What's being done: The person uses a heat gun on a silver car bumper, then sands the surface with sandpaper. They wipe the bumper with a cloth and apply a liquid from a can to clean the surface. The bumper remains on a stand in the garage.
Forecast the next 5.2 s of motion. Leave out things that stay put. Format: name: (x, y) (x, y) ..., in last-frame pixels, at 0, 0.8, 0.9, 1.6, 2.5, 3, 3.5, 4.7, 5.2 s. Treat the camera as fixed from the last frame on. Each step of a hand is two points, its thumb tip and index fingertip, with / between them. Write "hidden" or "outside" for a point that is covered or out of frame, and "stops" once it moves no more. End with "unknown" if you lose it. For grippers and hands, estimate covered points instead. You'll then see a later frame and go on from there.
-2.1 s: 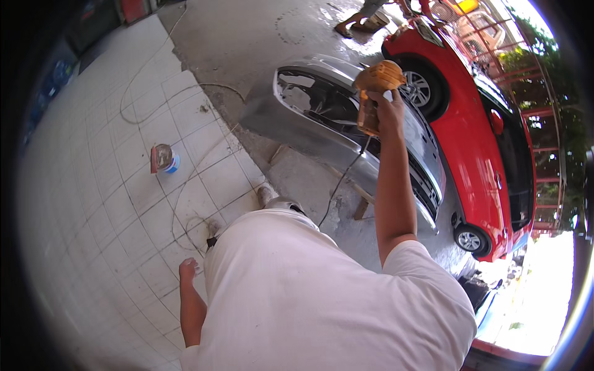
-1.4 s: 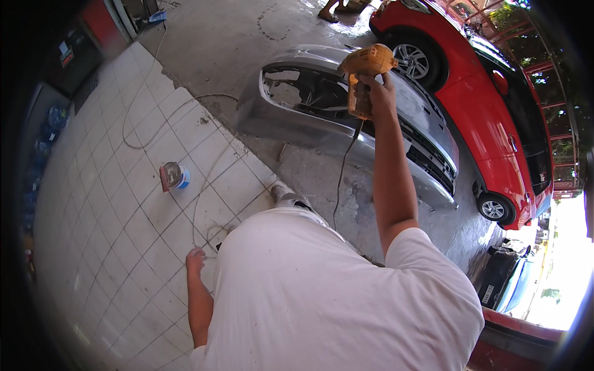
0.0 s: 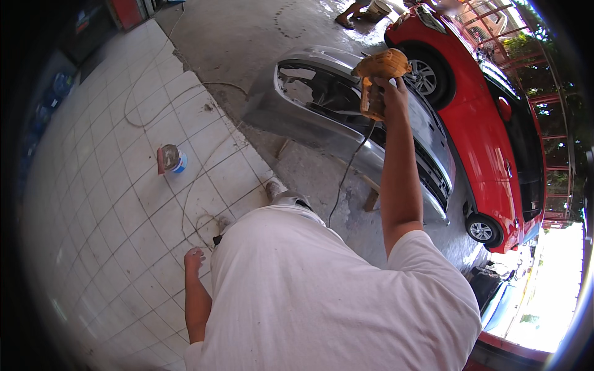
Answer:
orange heat gun: (381, 70) (379, 67) (379, 67) (377, 67) (380, 71) (380, 69) (382, 70) (316, 69) (228, 186)
left hand: (200, 250)/(200, 248) (201, 249)/(202, 248) (201, 249)/(202, 248) (201, 249)/(202, 248) (199, 248)/(200, 246) (203, 252)/(204, 250) (205, 252)/(205, 250) (206, 265)/(207, 264) (220, 286)/(220, 285)
right hand: (373, 79)/(383, 70) (373, 76)/(382, 68) (373, 76)/(382, 68) (371, 78)/(382, 69) (374, 81)/(384, 72) (375, 79)/(386, 71) (376, 79)/(387, 71) (320, 102)/(336, 61) (235, 192)/(229, 188)

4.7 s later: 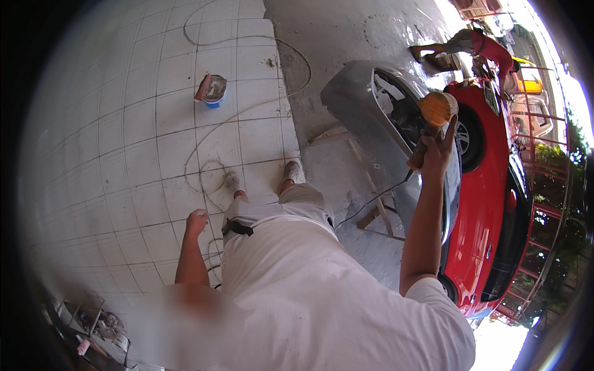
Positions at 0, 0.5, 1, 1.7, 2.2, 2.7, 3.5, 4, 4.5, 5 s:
orange heat gun: (436, 111) (253, 143) (253, 144) hidden hidden hidden hidden hidden (258, 143) (258, 143)
brown sandpaper block: hidden hidden hidden hidden hidden hidden hidden hidden (67, 286) (63, 298)
left hand: (205, 215)/(206, 213) (206, 241)/(206, 239) (226, 284)/(222, 282) (147, 294)/(147, 294) (155, 304)/(157, 302) (88, 333)/(89, 333) (80, 284)/(83, 283) (85, 291)/(87, 291) (43, 254)/(45, 251) (32, 221)/(33, 215)
right hand: (426, 137)/(451, 116) (262, 156)/(258, 149) (266, 160)/(260, 150) unknown

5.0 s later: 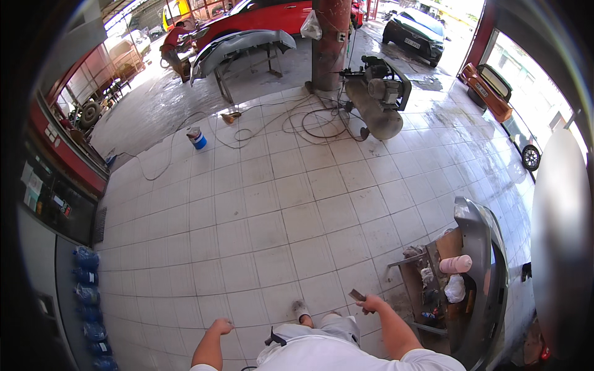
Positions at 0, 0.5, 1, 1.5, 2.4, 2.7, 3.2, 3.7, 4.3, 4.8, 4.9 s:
brown sandpaper block: (358, 296) (353, 256) (266, 101) (296, 147) (211, 53) (210, 49) (213, 50) stops
left hand: (233, 329)/(229, 328) (220, 257)/(218, 257) (198, 205)/(199, 207) (190, 129)/(189, 131) (173, 115)/(174, 116) (170, 90)/(171, 91) (205, 53)/(208, 50) (206, 54)/(210, 49) (203, 56)/(204, 61) stops
right hand: (355, 306)/(362, 308) (351, 258)/(358, 262) (267, 105)/(271, 106) (291, 149)/(296, 150) (209, 53)/(212, 56) (209, 48)/(210, 50) (212, 49)/(214, 51) stops

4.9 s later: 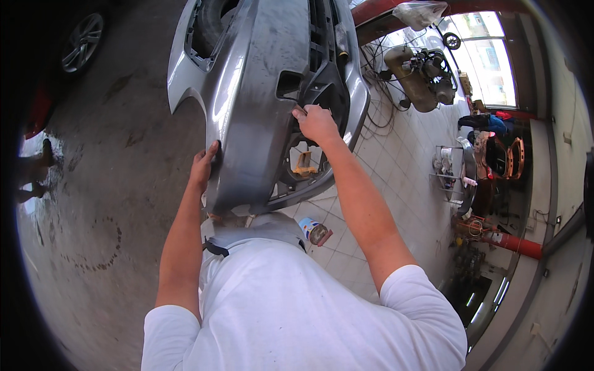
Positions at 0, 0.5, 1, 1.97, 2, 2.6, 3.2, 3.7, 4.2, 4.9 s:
brown sandpaper block: (301, 110) (295, 112) (305, 112) (294, 109) (298, 109) (299, 106) (295, 108) (288, 106) stops
left hand: (217, 142)/(212, 150) (215, 144)/(210, 156) (210, 144)/(208, 152) (206, 142)/(214, 148) (206, 141)/(214, 147) (202, 139)/(208, 143) stops
right hand: (295, 113)/(304, 116) (293, 113)/(301, 118) (297, 110)/(295, 118) (290, 109)/(292, 117) (291, 107)/(291, 116) (292, 106)/(290, 116) (288, 110)/(289, 118) (284, 107)/(284, 116) (285, 108)/(282, 115) (284, 111)/(283, 121)

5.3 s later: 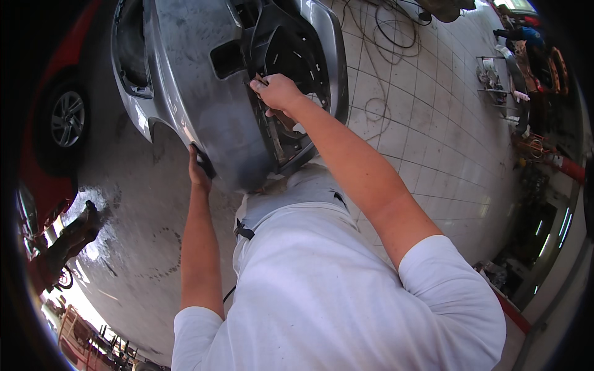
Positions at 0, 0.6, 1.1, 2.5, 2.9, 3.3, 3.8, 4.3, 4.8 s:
brown sandpaper block: (262, 82) (258, 79) (286, 128) (311, 157) (314, 173) (312, 196) (294, 156) (273, 106) (266, 108)
left hand: (189, 145)/(203, 139) (187, 145)/(201, 140) (245, 117)/(231, 88) (269, 156)/(247, 134) (245, 113)/(219, 90) (264, 124)/(244, 96) (241, 161)/(232, 147) (221, 149)/(216, 146) (220, 152)/(220, 149)
right hand: (250, 83)/(255, 94) (248, 84)/(255, 95) (278, 124)/(272, 135) (296, 139)/(295, 148) (299, 152)/(300, 162) (302, 175)/(300, 184) (280, 136)/(282, 139) (249, 85)/(258, 89) (247, 85)/(256, 95)

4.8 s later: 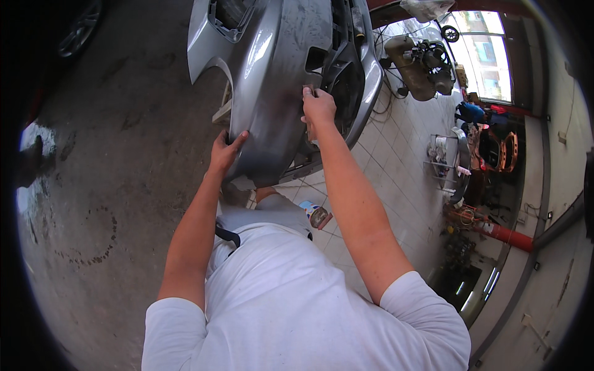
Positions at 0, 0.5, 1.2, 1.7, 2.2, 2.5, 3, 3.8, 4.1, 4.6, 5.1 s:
brown sandpaper block: (309, 113) (309, 115) (319, 131) (304, 149) (302, 182) (295, 194) (286, 197) (303, 98) stops
left hand: (248, 132)/(234, 132) (248, 129)/(239, 132) (246, 132)/(225, 126) (287, 114)/(290, 83) (262, 188)/(266, 173) (254, 228)/(250, 219) (265, 222)/(260, 216) (224, 118)/(214, 115) (243, 118)/(229, 115) stops
right hand: (306, 88)/(305, 100) (305, 89)/(307, 96) (323, 106)/(316, 111) (312, 126)/(302, 131) (301, 159)/(290, 164) (292, 176)/(281, 179) (284, 181)/(273, 182) (302, 94)/(302, 97) stops

